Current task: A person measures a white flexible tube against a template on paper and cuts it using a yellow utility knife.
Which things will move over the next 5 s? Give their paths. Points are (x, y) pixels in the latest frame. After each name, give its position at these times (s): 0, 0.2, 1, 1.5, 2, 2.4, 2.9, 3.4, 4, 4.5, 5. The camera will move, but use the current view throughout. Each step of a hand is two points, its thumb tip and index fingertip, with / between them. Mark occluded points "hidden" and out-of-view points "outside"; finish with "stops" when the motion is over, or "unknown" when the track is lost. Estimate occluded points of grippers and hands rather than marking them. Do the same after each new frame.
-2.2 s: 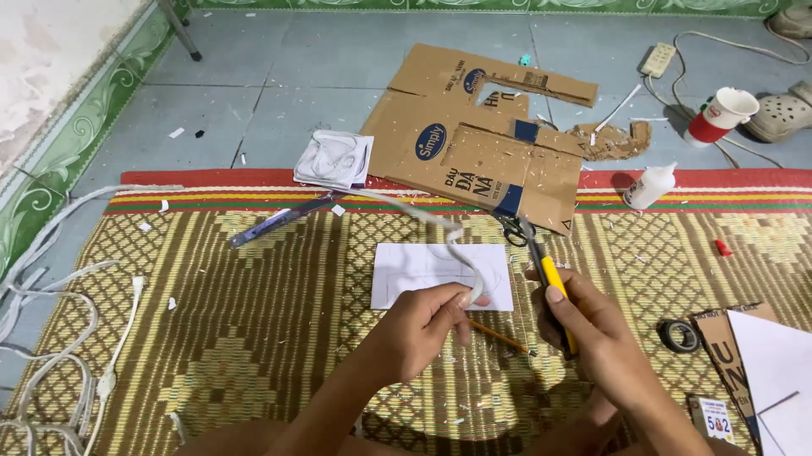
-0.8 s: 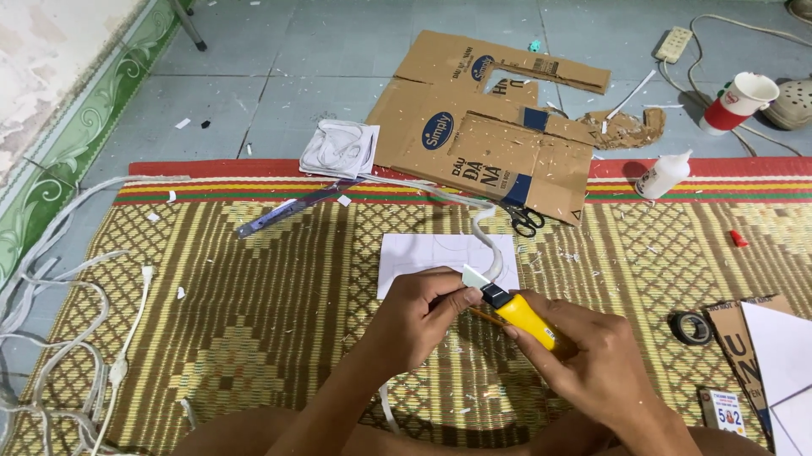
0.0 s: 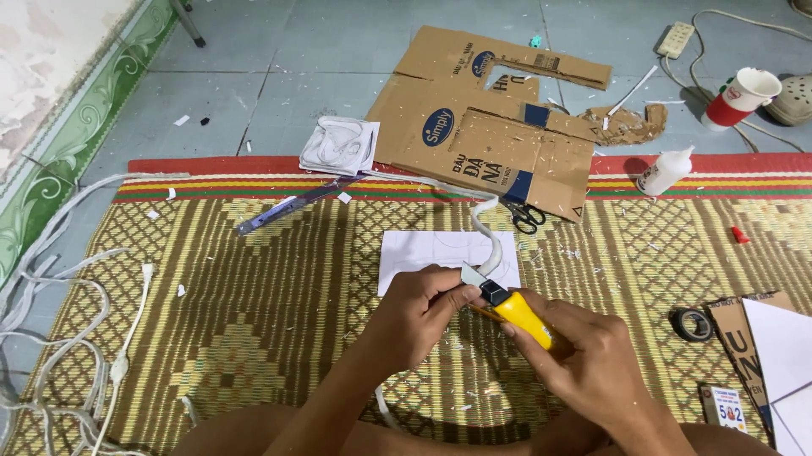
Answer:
white flexible tube: (495, 257) (496, 256) (493, 253) (495, 253) (497, 253) (497, 256) (492, 255) (457, 267) (489, 259) (460, 246) (471, 246)
yellow utility knife: (515, 312) (516, 311) (512, 312) (515, 312) (513, 312) (514, 312) (519, 308) (543, 277) (515, 269) (514, 313) (509, 317)
left hand: (476, 296)/(476, 305) (473, 293)/(472, 305) (466, 294)/(475, 292) (468, 293)/(462, 305) (468, 297)/(469, 296) (468, 295)/(467, 290) (475, 295)/(471, 291) (412, 306)/(421, 302) (456, 323)/(475, 325) (451, 308)/(463, 263) (457, 305)/(472, 269)
right hand: (521, 335)/(528, 297) (523, 333)/(528, 298) (517, 336)/(526, 302) (520, 333)/(528, 299) (520, 336)/(527, 302) (519, 331)/(527, 300) (524, 326)/(533, 299) (527, 282)/(517, 291) (496, 263)/(477, 253) (508, 328)/(507, 305) (506, 338)/(505, 302)

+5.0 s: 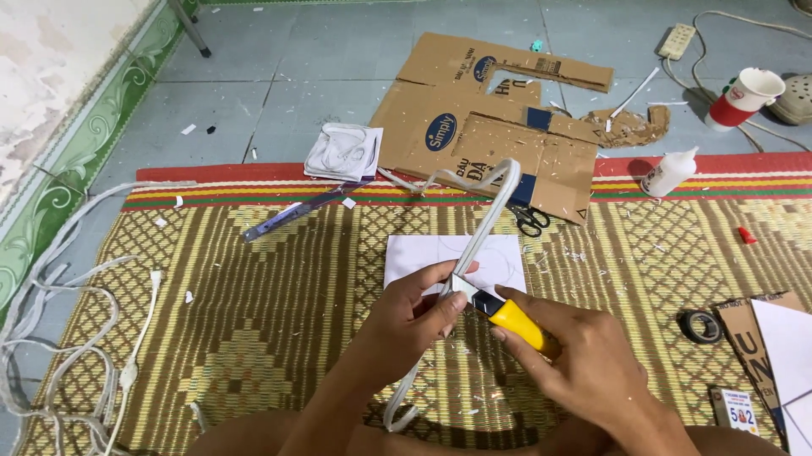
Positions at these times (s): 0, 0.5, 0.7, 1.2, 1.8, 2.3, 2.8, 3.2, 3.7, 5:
white flexible tube: (473, 248) (483, 251) (482, 251) (484, 253) (482, 255) (486, 251) (481, 251) (483, 250) (484, 251) (460, 233)
yellow utility knife: (513, 319) (510, 316) (512, 317) (512, 321) (510, 318) (509, 314) (505, 315) (505, 312) (504, 307) (502, 301)
left hand: (459, 307)/(474, 271) (459, 300)/(473, 282) (462, 300)/(473, 281) (464, 306)/(479, 259) (464, 300)/(476, 261) (465, 294)/(474, 282) (461, 295)/(475, 258) (462, 289)/(471, 274) (460, 285)/(460, 284) (444, 288)/(455, 269)
right hand: (509, 340)/(508, 304) (508, 331)/(515, 296) (509, 337)/(512, 296) (507, 342)/(506, 296) (501, 333)/(508, 290) (504, 328)/(510, 287) (502, 333)/(506, 292) (505, 327)/(510, 287) (499, 318)/(514, 282) (497, 314)/(494, 285)

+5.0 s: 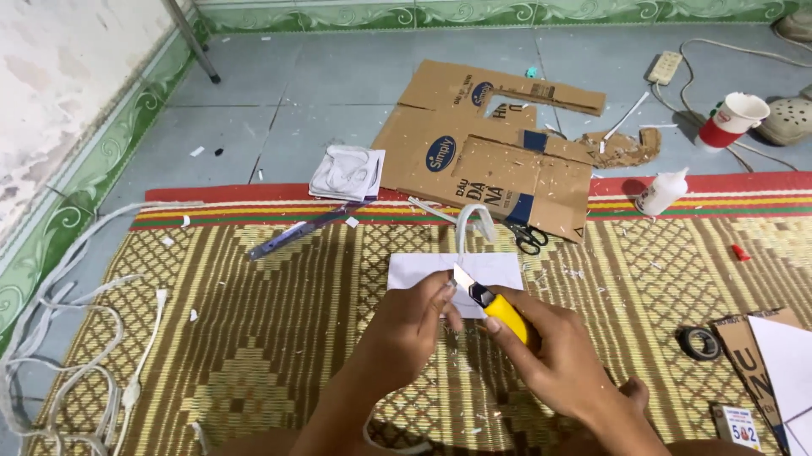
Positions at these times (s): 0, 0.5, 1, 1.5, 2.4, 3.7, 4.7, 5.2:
white flexible tube: (461, 247) (470, 260) (473, 267) (475, 267) (506, 271) (491, 261) stops
yellow utility knife: (502, 314) (507, 321) (510, 326) (510, 324) (536, 292) (505, 324) stops
left hand: (445, 301)/(456, 282) (463, 316)/(460, 330) (461, 317)/(442, 338) (464, 314)/(438, 326) (479, 341)/(493, 320) (469, 306)/(491, 280) (477, 304)/(478, 305) (471, 302)/(464, 328)
right hand: (497, 327)/(494, 298) (499, 332)/(501, 305) (501, 342)/(504, 311) (503, 338)/(510, 313) (502, 297)/(506, 317) (500, 334)/(507, 296) (504, 325)/(512, 293) (500, 326)/(504, 295)

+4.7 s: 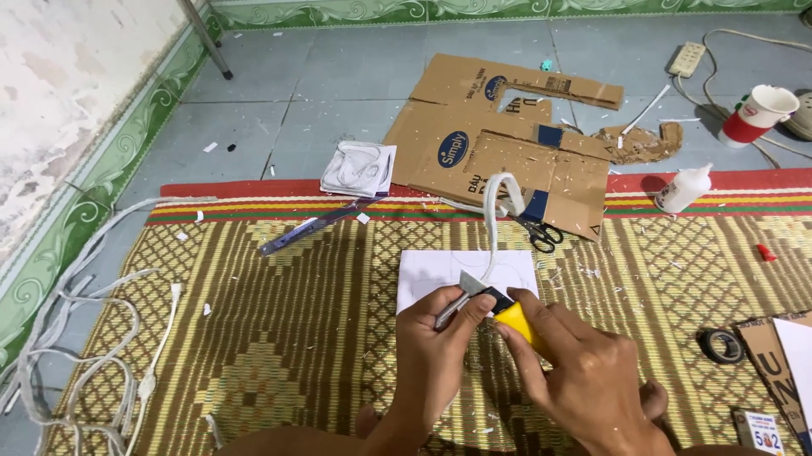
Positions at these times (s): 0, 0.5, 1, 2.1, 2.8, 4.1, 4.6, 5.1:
left hand: (487, 304)/(488, 305) (481, 303)/(473, 328) (485, 303)/(485, 283) (478, 311)/(489, 275) (484, 304)/(487, 276) (471, 300)/(492, 288) stops

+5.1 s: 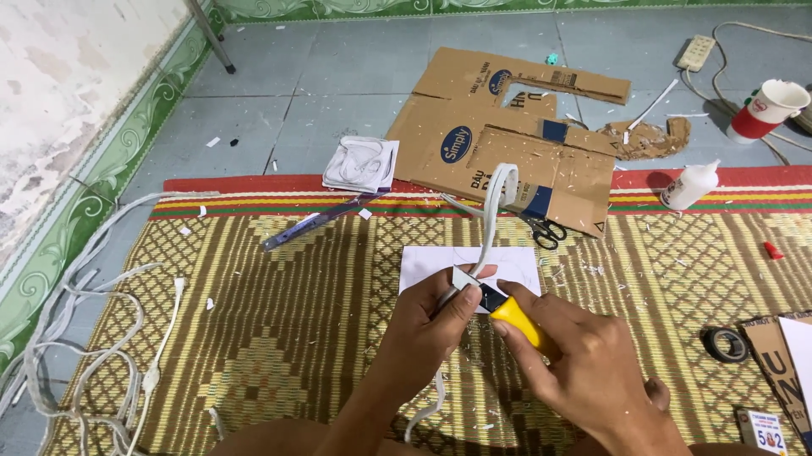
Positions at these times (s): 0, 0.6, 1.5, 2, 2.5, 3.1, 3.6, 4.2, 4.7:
white flexible tube: (486, 252) (488, 252) (496, 260) (495, 257) (479, 283) (492, 270) (492, 265) (493, 259) (488, 256)
yellow utility knife: (511, 317) (516, 313) (516, 317) (515, 318) (520, 302) (521, 318) stops
left hand: (475, 294)/(495, 278) (481, 297)/(489, 307) (482, 301)/(487, 280) (477, 297)/(489, 285) (491, 308)/(476, 324) (461, 310)/(474, 306) (473, 311)/(489, 276) (480, 301)/(503, 279) (477, 300)/(496, 281)
right hand: (509, 328)/(513, 298) (517, 320)/(520, 285) (513, 324)/(518, 293) (511, 326)/(517, 296) (518, 313)/(527, 278) (515, 327)/(516, 294) (512, 337)/(515, 304) (516, 325)/(519, 292) (513, 322)/(518, 294)

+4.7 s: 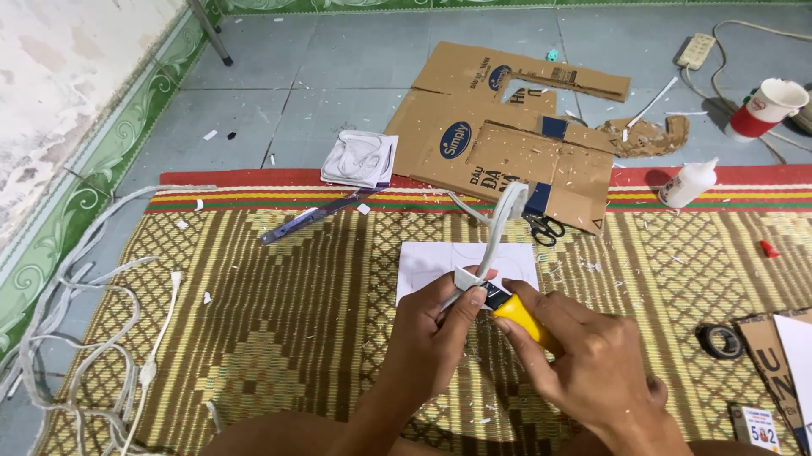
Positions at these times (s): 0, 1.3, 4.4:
white flexible tube: (490, 253) (478, 276) (441, 251)
yellow utility knife: (515, 315) (518, 293) (513, 342)
left hand: (478, 297)/(498, 279) (488, 297)/(479, 297) (401, 284)/(390, 300)
right hand: (513, 320)/(518, 292) (513, 298)/(527, 266) (673, 403)/(663, 382)

